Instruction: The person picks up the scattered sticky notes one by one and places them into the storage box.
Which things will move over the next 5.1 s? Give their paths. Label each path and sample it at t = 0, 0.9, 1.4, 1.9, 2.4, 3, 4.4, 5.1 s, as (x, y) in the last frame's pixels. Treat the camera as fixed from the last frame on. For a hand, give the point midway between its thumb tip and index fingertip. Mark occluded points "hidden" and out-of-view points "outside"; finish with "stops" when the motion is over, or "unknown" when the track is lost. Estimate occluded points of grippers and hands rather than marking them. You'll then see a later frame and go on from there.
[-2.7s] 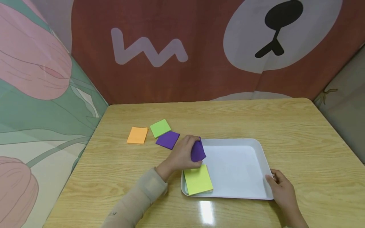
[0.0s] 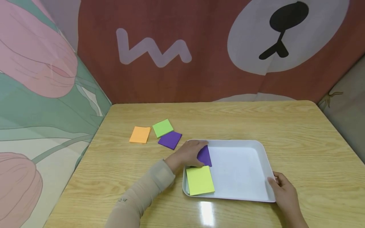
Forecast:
left hand: (208, 154) (204, 155) (194, 149) (180, 144) (162, 141) (150, 139) (145, 132) (148, 134)

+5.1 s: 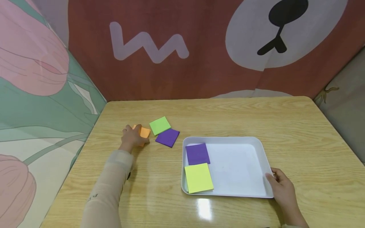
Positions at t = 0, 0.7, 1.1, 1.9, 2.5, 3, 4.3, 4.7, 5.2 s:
orange sticky note pad: (141, 132) (149, 132) (153, 132) (169, 135) (183, 137) (195, 139) (202, 147) (202, 148) (201, 151)
left hand: (145, 133) (153, 133) (155, 132) (172, 135) (186, 139) (199, 141) (207, 150) stops

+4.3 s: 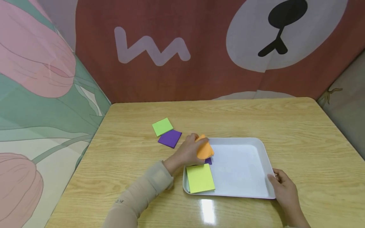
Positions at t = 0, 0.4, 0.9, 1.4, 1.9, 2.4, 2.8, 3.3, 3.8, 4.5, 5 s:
orange sticky note pad: (204, 148) (203, 149) (203, 151) (202, 154) stops
left hand: (209, 151) (209, 152) (208, 153) (207, 155) (207, 156) (207, 154) (200, 142) (182, 130) (171, 129) (169, 127) (169, 127)

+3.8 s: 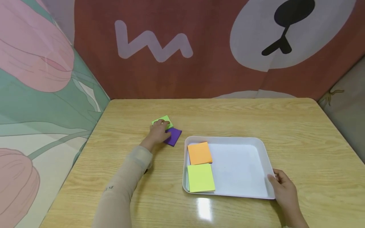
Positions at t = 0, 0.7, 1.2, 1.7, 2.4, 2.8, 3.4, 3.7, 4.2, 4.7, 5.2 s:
green sticky note pad: (163, 122) (164, 123) (166, 125) (164, 127) (167, 126) (172, 127) (176, 130) (178, 130) (184, 133) (189, 135) (195, 140)
left hand: (171, 128) (169, 125) (169, 125) (165, 129) (168, 129) (173, 129) (177, 132) (179, 132) (185, 135) (190, 137) (196, 141)

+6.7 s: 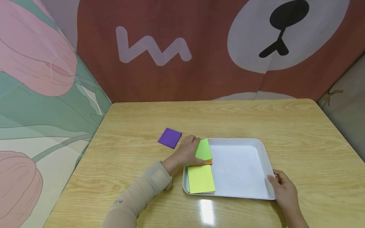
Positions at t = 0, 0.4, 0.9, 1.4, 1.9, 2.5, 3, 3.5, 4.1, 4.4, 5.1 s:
purple sticky note pad: (170, 138) (170, 138) (170, 138) (170, 138) (170, 138) (170, 138) (174, 135) (172, 136) (170, 140) (172, 143) (179, 142)
left hand: (206, 152) (206, 153) (206, 153) (206, 154) (199, 141) (182, 135) (176, 138) (175, 136) (175, 138) (176, 139) (180, 138)

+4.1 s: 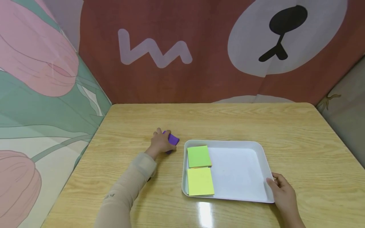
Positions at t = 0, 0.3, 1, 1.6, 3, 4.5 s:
purple sticky note pad: (171, 140) (173, 142) (178, 142) (181, 141) (186, 139) (208, 149)
left hand: (174, 140) (176, 141) (179, 140) (182, 139) (187, 138) (211, 154)

